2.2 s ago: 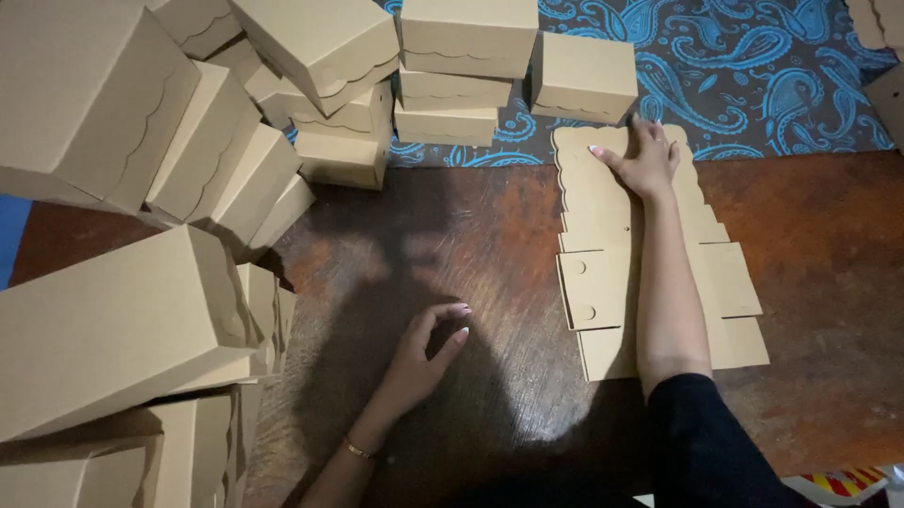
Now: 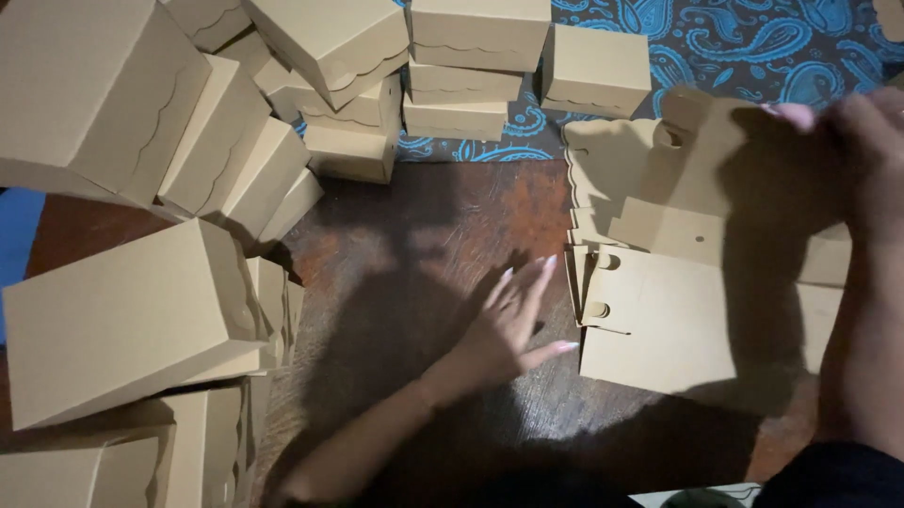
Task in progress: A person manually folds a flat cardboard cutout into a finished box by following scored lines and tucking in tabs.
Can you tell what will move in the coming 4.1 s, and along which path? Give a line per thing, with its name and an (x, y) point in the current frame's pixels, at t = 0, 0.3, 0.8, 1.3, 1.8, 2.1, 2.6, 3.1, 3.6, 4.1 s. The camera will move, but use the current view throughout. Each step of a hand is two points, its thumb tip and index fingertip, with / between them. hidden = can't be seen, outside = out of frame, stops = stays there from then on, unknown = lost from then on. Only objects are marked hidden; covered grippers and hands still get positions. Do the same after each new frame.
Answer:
die-cut cardboard box blank: (734, 254) (735, 265) (674, 208) (451, 280) (460, 284) (493, 279) (481, 275) (488, 281) (492, 291) (500, 277)
left hand: (571, 345)/(550, 264) (602, 352)/(599, 257) (564, 290)/(557, 235) (482, 388)/(479, 316) (437, 324)/(407, 268) (492, 380)/(461, 322) (440, 383)/(382, 328) (426, 390)/(389, 343) (430, 351)/(380, 286) (520, 438)/(521, 350)
right hand: (806, 125)/(830, 139) (713, 147)/(775, 148) unknown

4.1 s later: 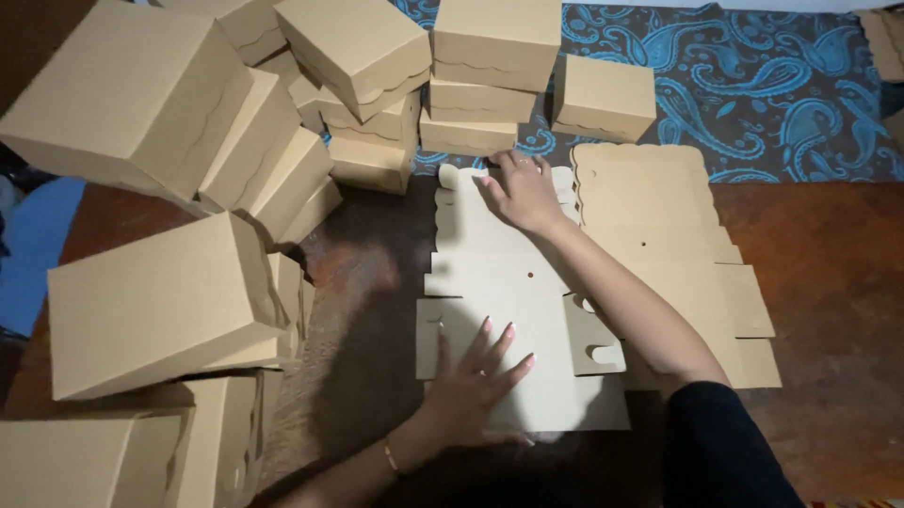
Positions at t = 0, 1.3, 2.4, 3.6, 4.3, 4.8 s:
die-cut cardboard box blank: (514, 289) (511, 305) (508, 295) (502, 319) (494, 293) (493, 282)
left hand: (529, 447)/(532, 361) (526, 453)/(529, 362) (523, 443)/(527, 361) (524, 440)/(531, 375) (500, 393)/(478, 377) (475, 379)/(460, 316)
right hand: (486, 178)/(491, 166) (433, 237)/(443, 188) (479, 192)/(470, 178) (520, 252)/(477, 220) (559, 383)/(560, 380) (538, 379)/(535, 325)

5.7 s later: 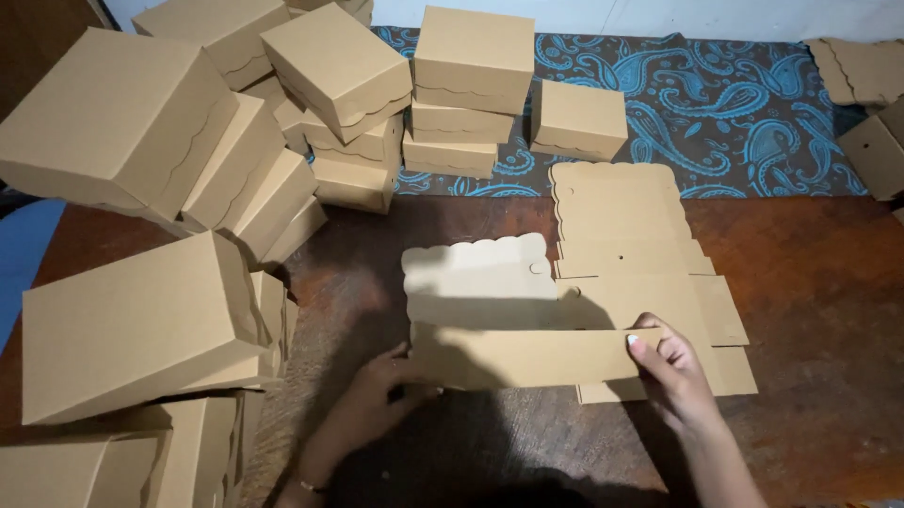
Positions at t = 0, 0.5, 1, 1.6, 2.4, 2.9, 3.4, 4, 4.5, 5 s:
die-cut cardboard box blank: (501, 332) (482, 326) (481, 323) (478, 319) (475, 319) (470, 328) (488, 330) (488, 383) (487, 383) (495, 360)
left hand: (439, 399)/(442, 368) (421, 355)/(386, 307) (412, 375)/(449, 340) (433, 371)/(449, 341) (441, 381)/(390, 310) (425, 361)/(395, 313) (404, 372)/(402, 334) (376, 343)/(381, 308) (439, 375)/(408, 312) (491, 337)/(471, 275)
right hand: (634, 344)/(642, 352) (549, 344)/(573, 296) (536, 349)/(523, 312) (510, 371)/(502, 322) (509, 372)/(501, 322) (509, 375)/(503, 322) (623, 320)/(577, 294) (604, 321)/(579, 312) (558, 355)/(552, 304) (483, 342)/(481, 291)

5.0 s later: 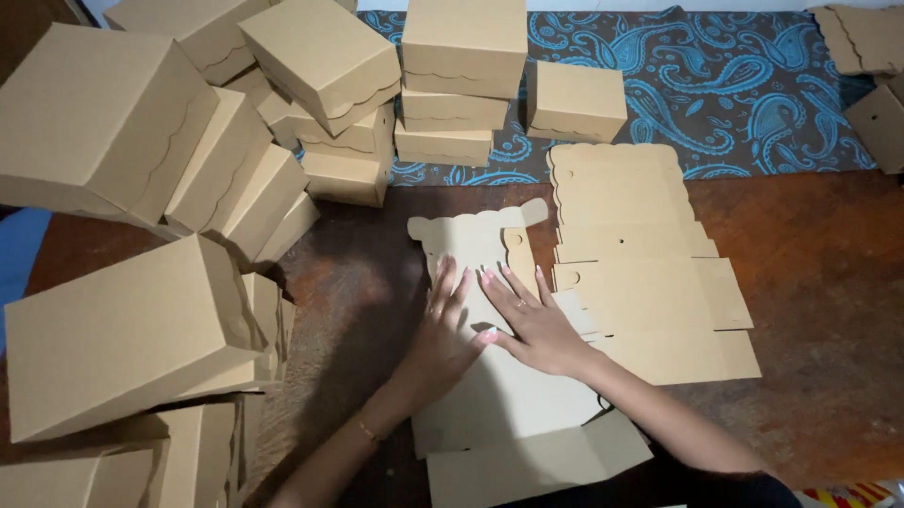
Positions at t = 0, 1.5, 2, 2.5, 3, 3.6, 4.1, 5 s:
left hand: (492, 330)/(469, 267) (502, 345)/(488, 286) (501, 343)/(487, 285) (500, 343)/(487, 286) (504, 349)/(488, 283) (500, 371)/(498, 308) (418, 414)/(368, 356) (407, 438)/(396, 393)
right hand: (484, 335)/(480, 282) (533, 306)/(554, 302) (531, 312)/(543, 275) (534, 289)/(535, 261) (510, 317)/(507, 304) (555, 318)/(557, 286) (576, 373)/(598, 383) (611, 401)/(608, 350)

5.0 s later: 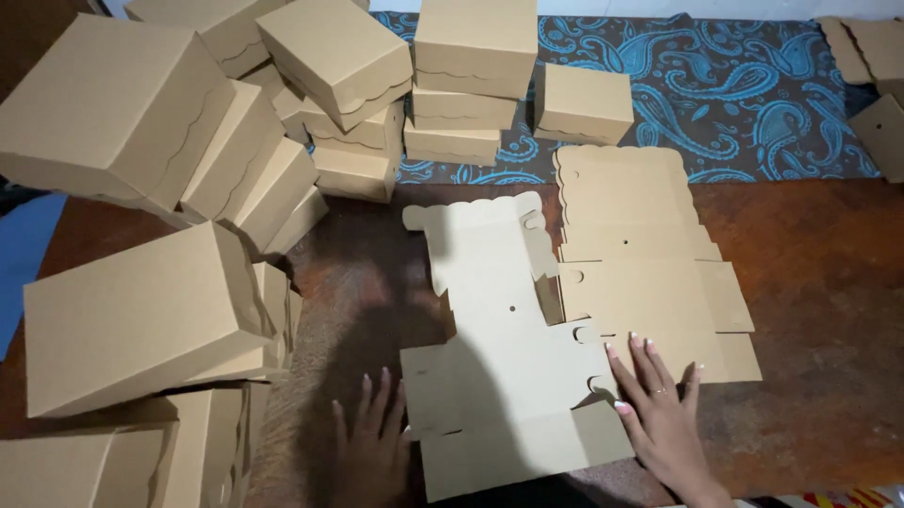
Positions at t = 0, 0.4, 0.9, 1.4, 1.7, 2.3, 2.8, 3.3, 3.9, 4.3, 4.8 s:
die-cut cardboard box blank: (497, 339) (490, 339) (476, 332) (473, 325) (478, 324) (476, 325) (479, 325) stops
left hand: (412, 432)/(403, 387) (462, 428)/(436, 370) (500, 438)/(464, 372) (485, 417)/(473, 368) (478, 418)/(479, 371) (476, 416)/(443, 350) (467, 321)/(454, 275) (468, 197)/(469, 174) (486, 181)/(484, 203) (500, 199)/(487, 166) (509, 213)/(508, 179)
right hand: (616, 401)/(614, 350) (606, 424)/(572, 367) (577, 394)/(521, 354) (488, 470)/(484, 369) (462, 477)/(474, 378) (492, 424)/(529, 348) (573, 290)/(572, 268) (517, 224)/(523, 205) (524, 217)/(528, 210) (540, 197)/(539, 203) (535, 199)/(533, 195)

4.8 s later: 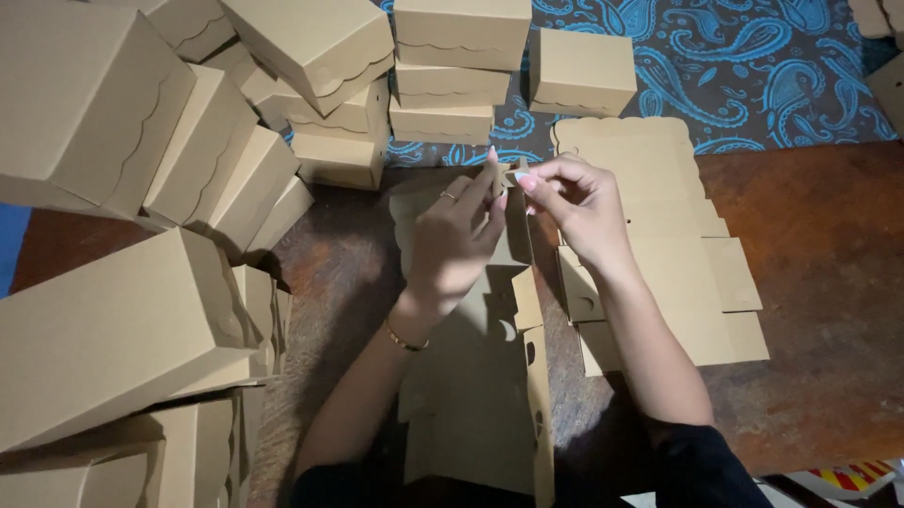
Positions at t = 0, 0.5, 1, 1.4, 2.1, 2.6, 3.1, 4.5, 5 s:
die-cut cardboard box blank: (473, 317) (473, 313) (474, 303) (476, 307) (472, 305) (468, 297) (466, 294) (539, 296) (536, 297)
left hand: (500, 198)/(497, 161) (494, 204)/(496, 159) (491, 200)/(489, 159) (500, 200)/(493, 165) (499, 203)/(477, 165) (499, 204)/(494, 171) (505, 207)/(502, 171) (529, 228)/(529, 180) (487, 204)/(487, 191)
right hand: (528, 181)/(526, 176) (520, 182)/(525, 179) (516, 181)/(524, 186) (518, 185)/(531, 193) (525, 185)/(537, 191) (537, 175)/(534, 191) (528, 177)/(517, 137) (584, 171)/(572, 184) (543, 182)/(533, 192)

